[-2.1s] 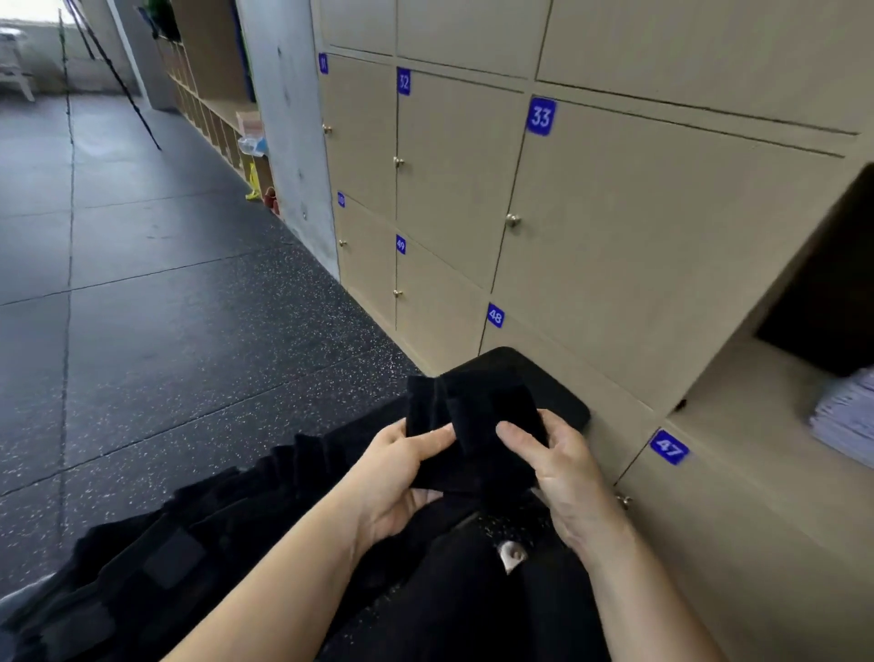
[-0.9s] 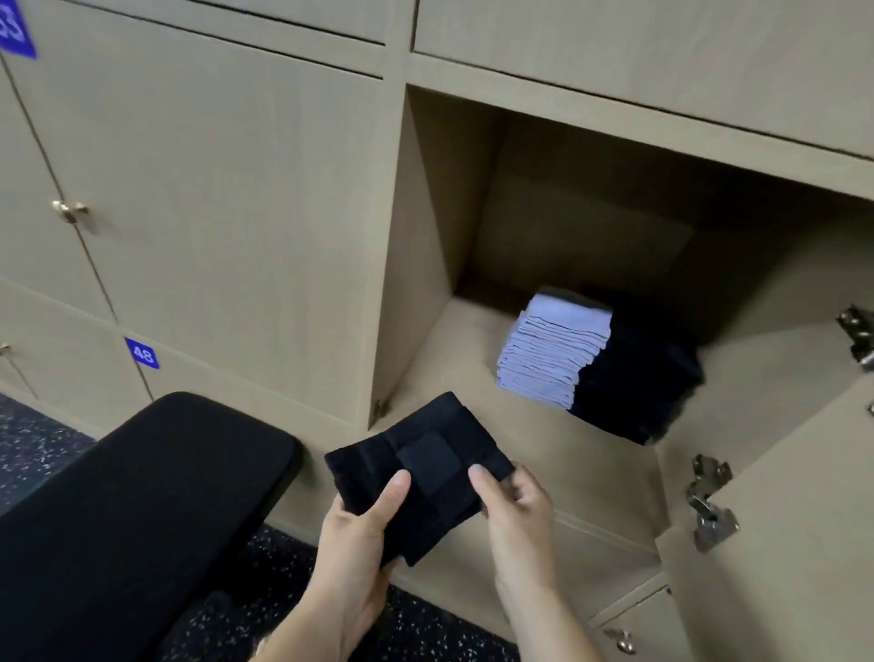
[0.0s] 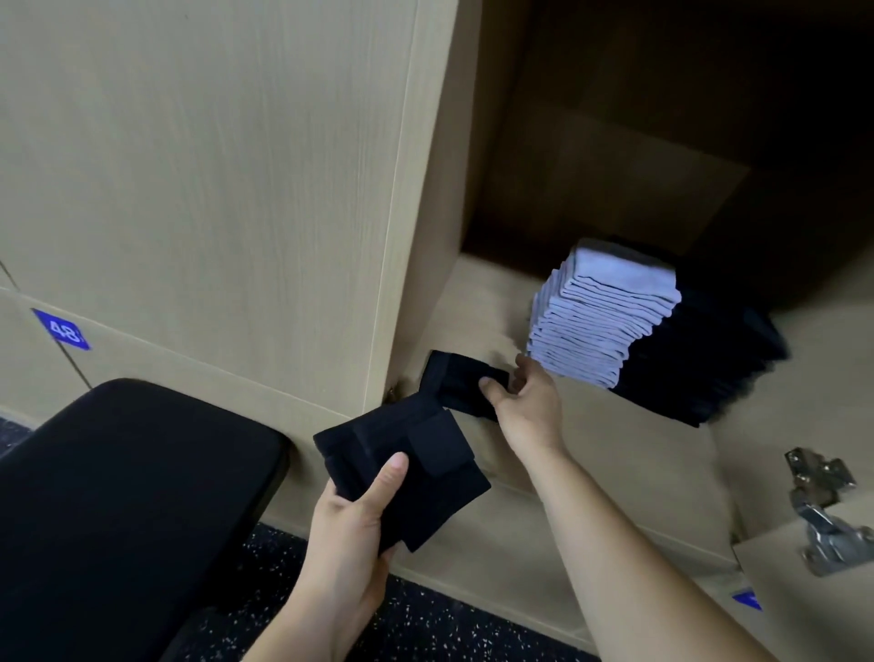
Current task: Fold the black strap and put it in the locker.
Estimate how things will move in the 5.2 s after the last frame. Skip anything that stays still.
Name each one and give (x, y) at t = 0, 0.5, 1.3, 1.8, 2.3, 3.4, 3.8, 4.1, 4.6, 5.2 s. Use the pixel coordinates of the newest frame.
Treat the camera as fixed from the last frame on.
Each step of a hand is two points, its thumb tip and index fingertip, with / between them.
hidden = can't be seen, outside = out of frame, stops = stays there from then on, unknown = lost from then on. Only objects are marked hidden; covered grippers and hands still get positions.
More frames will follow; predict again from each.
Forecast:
folded black strap: (464, 382) (434, 376) (407, 399) (407, 399) (407, 399) hidden hidden hidden hidden hidden
folded black strap: hidden hidden (440, 485) (454, 495) (494, 380) (450, 375) (469, 410) stops
folded black strap: hidden hidden hidden hidden hidden hidden hidden (442, 609) outside (524, 444)
bunch of folded black straps: (403, 471) (387, 472) (409, 498) (370, 486) (382, 477) (361, 469) (358, 517) (414, 637) outside (362, 528)
left hand: (409, 457)/(399, 433) (393, 462)/(384, 441) (395, 468)/(409, 451) (399, 481)/(392, 449) (382, 460)/(378, 435) (357, 454)/(359, 430) (359, 492)/(359, 452) (394, 582)/(430, 548) (429, 649)/(414, 577) (351, 503)/(352, 477)
right hand: (484, 377)/(514, 358) (450, 389)/(463, 370) (490, 496)/(490, 490) (494, 466)/(494, 458) (524, 384)/(535, 401) (473, 379)/(505, 357) (467, 440)/(470, 414) (454, 625)/(487, 581) (621, 612)/(647, 611) (576, 454)/(580, 478)

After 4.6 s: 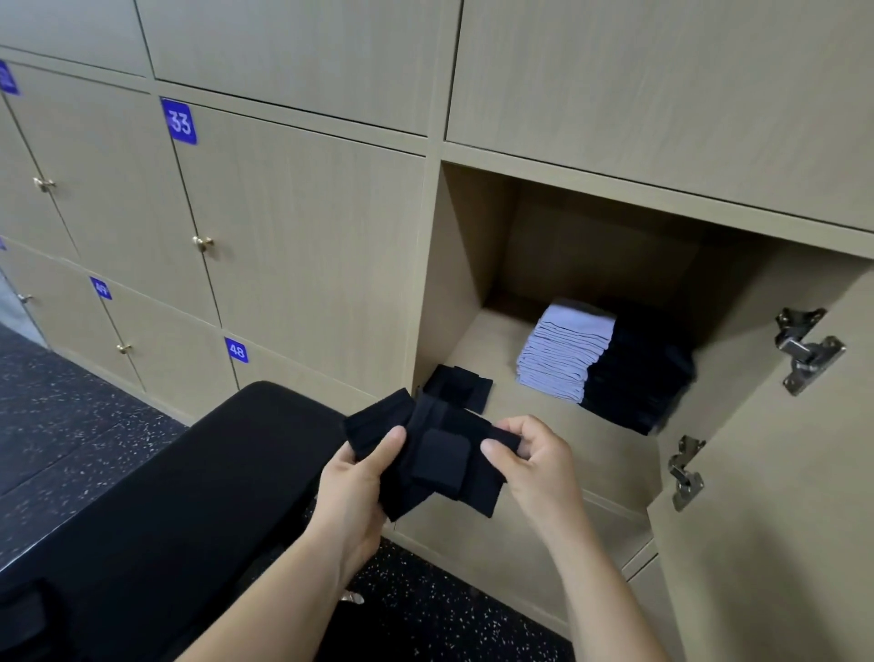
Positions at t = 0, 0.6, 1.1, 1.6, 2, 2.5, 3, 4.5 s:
folded black strap: (455, 455) (477, 403) (460, 377) (459, 385) (455, 383) (462, 382) (462, 382) hidden
bunch of folded black straps: (386, 448) (390, 418) (382, 403) (385, 403) (387, 407) (442, 451) (467, 451) (460, 376)
left hand: (405, 433)/(406, 426) (386, 412)/(388, 404) (383, 405)/(384, 398) (385, 407)/(384, 399) (388, 410)/(388, 401) (447, 443)/(440, 433) (425, 437)/(429, 423) (437, 407)/(431, 382)
right hand: (485, 445)/(489, 436) (502, 408)/(505, 422) (477, 384)/(476, 381) (472, 392)/(486, 388) (476, 386)/(499, 374) (453, 423)/(453, 421) (493, 453)/(490, 463) (482, 390)/(494, 383)

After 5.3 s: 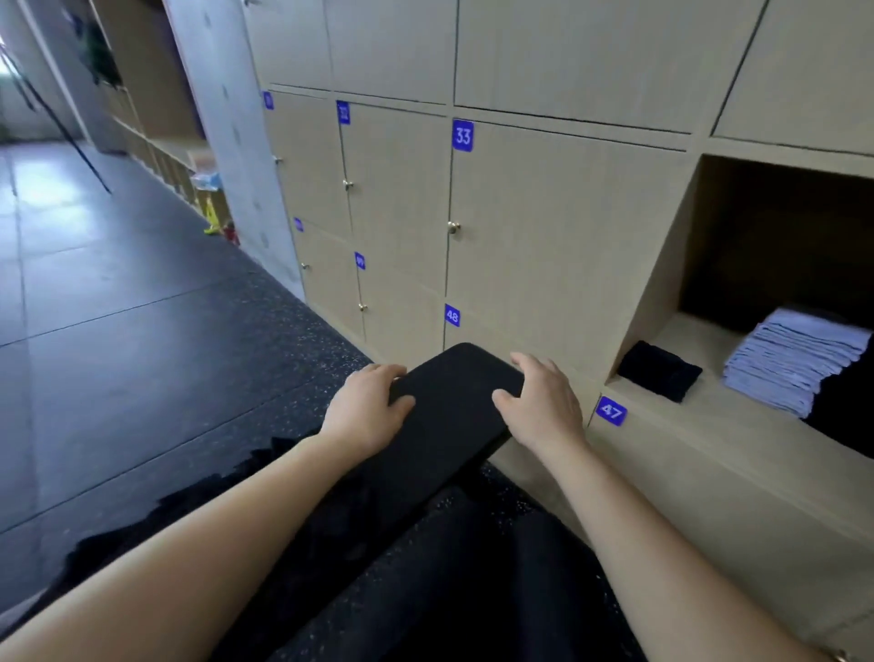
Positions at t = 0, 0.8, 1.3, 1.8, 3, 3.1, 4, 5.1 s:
folded black strap: hidden (236, 531) (236, 531) (236, 531) (203, 537) (202, 539) (181, 486) (643, 395)
bunch of folded black straps: hidden (161, 556) (161, 556) (161, 556) (180, 548) (179, 550) (174, 495) (643, 412)
left hand: (410, 396)/(401, 363) (134, 520)/(125, 491) (166, 581)/(90, 553) (161, 574)/(65, 561) (176, 573)/(125, 563) (177, 569)/(122, 566) (192, 479)/(171, 495) (620, 377)/(626, 393)
right hand: (502, 385)/(515, 348) (290, 479)/(295, 447) (258, 523)/(286, 489) (253, 529)/(276, 504) (228, 530)/(239, 519) (226, 531)/(240, 515) (206, 487)/(216, 475) (662, 402)/(672, 410)

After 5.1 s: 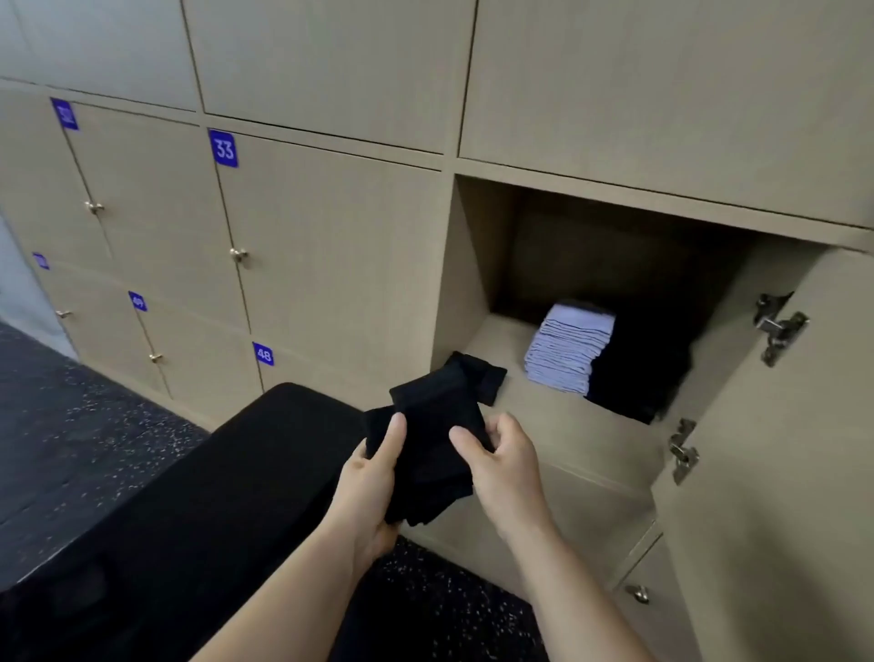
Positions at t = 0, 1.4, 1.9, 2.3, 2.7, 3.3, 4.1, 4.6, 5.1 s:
folded black strap: (440, 423) (484, 438) (473, 398) (483, 378) (478, 361) (476, 373) (472, 363) stops
folded black strap: hidden hidden hidden hidden hidden hidden (425, 410) (443, 425) (471, 411)
bunch of folded black straps: (426, 453) (446, 430) (449, 420) (442, 408) (425, 410) (421, 415) (429, 414) (438, 433) (429, 421)
left hand: (408, 414)/(422, 425) (452, 403)/(453, 407) (454, 401)/(447, 400) (447, 394)/(439, 393) (427, 400)/(421, 398) (424, 407)/(419, 404) (432, 402)/(425, 396) (435, 400)/(436, 406) (429, 387)/(432, 393)
right hand: (452, 430)/(464, 435) (466, 400)/(468, 394) (500, 395)/(510, 394) (508, 368)/(505, 364) (498, 362)/(502, 361) (497, 368)/(502, 374) (451, 386)/(454, 388) (455, 434)/(472, 438) (492, 411)/(492, 405)

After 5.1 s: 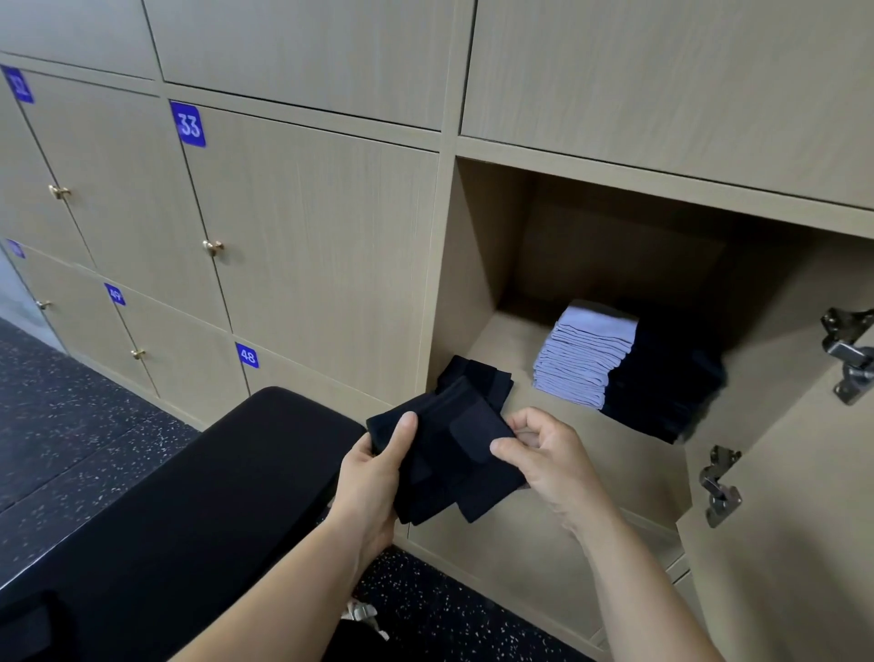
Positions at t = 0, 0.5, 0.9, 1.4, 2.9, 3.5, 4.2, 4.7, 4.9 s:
folded black strap: (468, 448) (472, 407) (493, 365) (477, 375) (470, 382) (470, 382) (470, 382) hidden hidden
folded black strap: hidden hidden hidden hidden (448, 469) (468, 456) (489, 354) (480, 374) (477, 377)
bunch of folded black straps: (417, 461) (425, 435) (422, 420) (418, 426) (383, 454) (402, 461) (410, 411) (406, 419) (405, 419)
left hand: (418, 417)/(423, 420) (429, 408)/(428, 402) (415, 404)/(413, 397) (413, 409)/(411, 402) (399, 434)/(405, 430) (430, 444)/(427, 426) (399, 397)/(401, 386) (396, 404)/(399, 395) (394, 405)/(397, 395)
right hand: (494, 447)/(493, 440) (500, 421)/(511, 438) (523, 368)/(521, 367) (507, 370)/(511, 367) (469, 459)/(471, 458) (506, 463)/(498, 473) (516, 363)/(513, 362) (509, 371)/(511, 373) (504, 377)/(516, 376)

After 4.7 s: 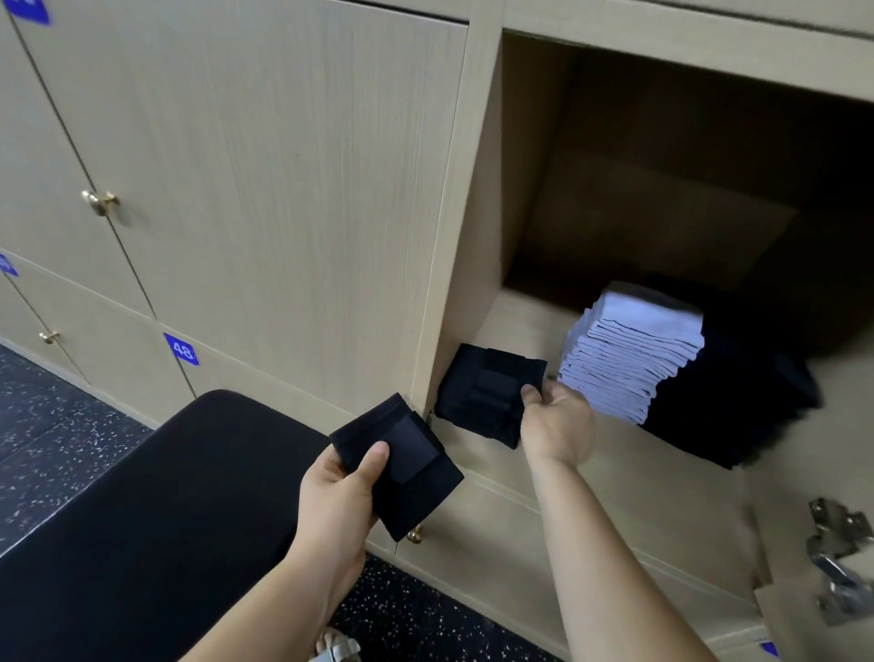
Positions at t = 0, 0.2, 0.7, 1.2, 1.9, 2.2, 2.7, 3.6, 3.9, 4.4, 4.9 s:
bunch of folded black straps: (397, 465) (396, 465) (404, 476) (478, 541) (508, 470) (517, 369) (494, 380) (484, 385) (484, 385) (484, 385) hidden
left hand: (382, 446)/(386, 429) (379, 446)/(383, 429) (383, 459)/(390, 440) (417, 562)/(421, 508) (457, 479)/(455, 436) (458, 437)/(435, 395) (450, 456)/(431, 413) (408, 498)/(397, 426) outside/(145, 560) unknown
right hand: (534, 384)/(535, 383) (526, 390)/(539, 384) (491, 435)/(506, 431) (532, 552)/(515, 541) (560, 483)/(553, 485) (557, 376)/(554, 376) (528, 371)/(523, 372) (528, 440)/(541, 406) (361, 610)/(392, 494) outside unknown

